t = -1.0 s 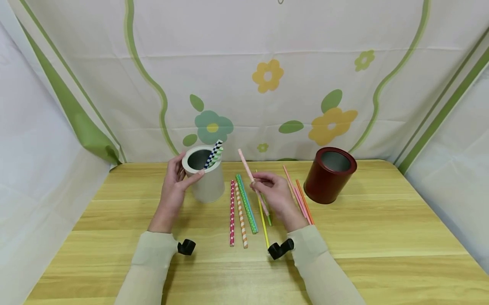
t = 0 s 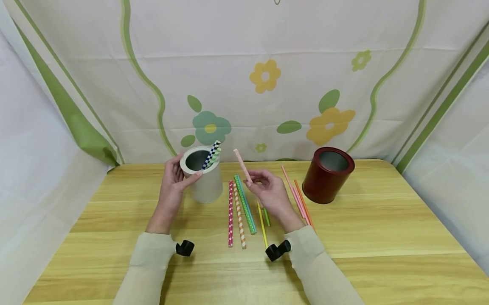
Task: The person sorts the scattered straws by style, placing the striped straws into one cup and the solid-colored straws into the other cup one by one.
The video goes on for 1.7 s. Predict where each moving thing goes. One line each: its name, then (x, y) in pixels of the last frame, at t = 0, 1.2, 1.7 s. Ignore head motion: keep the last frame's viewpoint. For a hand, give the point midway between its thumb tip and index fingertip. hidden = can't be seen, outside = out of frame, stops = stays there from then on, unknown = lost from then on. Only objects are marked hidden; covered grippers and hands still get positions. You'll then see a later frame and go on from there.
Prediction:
pale pink patterned straw: (250, 181) (258, 167) (248, 145)
right hand: (246, 180) (254, 170) (243, 146)

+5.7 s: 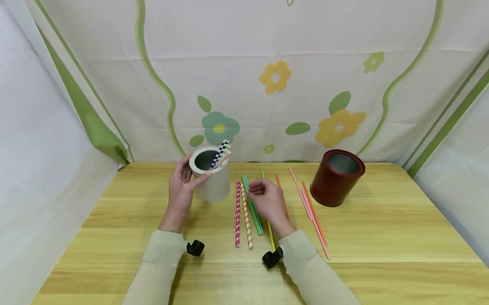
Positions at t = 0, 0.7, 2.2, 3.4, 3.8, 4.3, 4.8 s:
green polka-dot straw: (251, 206) (250, 206) (251, 203) (252, 186) (256, 177) (261, 169) (267, 161)
right hand: (248, 192) (247, 197) (248, 195) (255, 178) (258, 173) (265, 163) (272, 157)

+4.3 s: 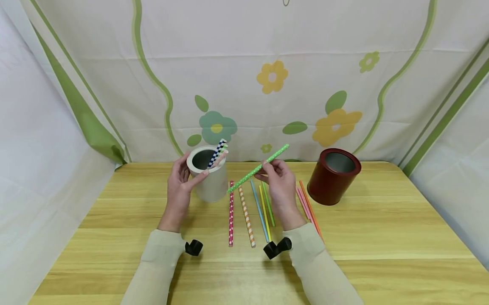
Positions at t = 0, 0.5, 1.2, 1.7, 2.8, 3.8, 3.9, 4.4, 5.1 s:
green polka-dot straw: (258, 168) (265, 160) (254, 148) (233, 151) (223, 154) (219, 158) stops
right hand: (262, 162) (269, 156) (255, 144) (234, 147) (216, 161) (219, 162) (221, 163) (231, 182) (241, 192)

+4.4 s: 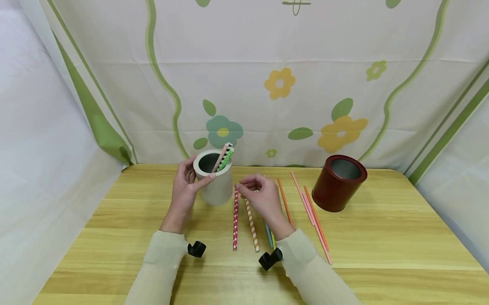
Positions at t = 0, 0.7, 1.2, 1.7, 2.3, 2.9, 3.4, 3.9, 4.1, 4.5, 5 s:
orange and white striped straw: (251, 219) (251, 219) (251, 219) (252, 219) (253, 220) (252, 219) (251, 214) (251, 204) (252, 198) (254, 189) (265, 174)
right hand: (237, 185) (246, 196) (246, 200) (248, 204) (247, 204) (247, 202) (249, 193) (253, 185) (256, 181) (262, 175) (276, 165)

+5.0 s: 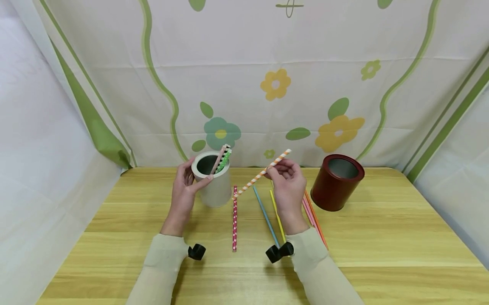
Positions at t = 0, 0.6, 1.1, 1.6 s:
orange and white striped straw: (261, 174) (266, 169) (263, 153) (254, 149)
right hand: (273, 165) (279, 162) (275, 147) (266, 141)

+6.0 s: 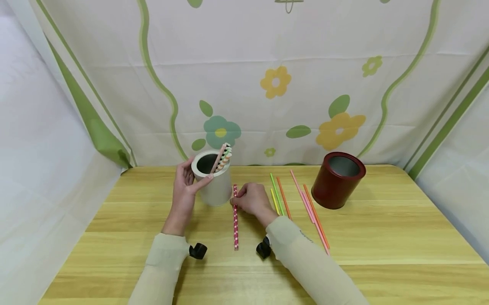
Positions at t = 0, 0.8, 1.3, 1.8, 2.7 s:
magenta polka-dot straw: (235, 217) (243, 209) (245, 202) (251, 179) (260, 149)
right hand: (234, 202) (240, 192) (242, 184) (254, 160) (269, 134)

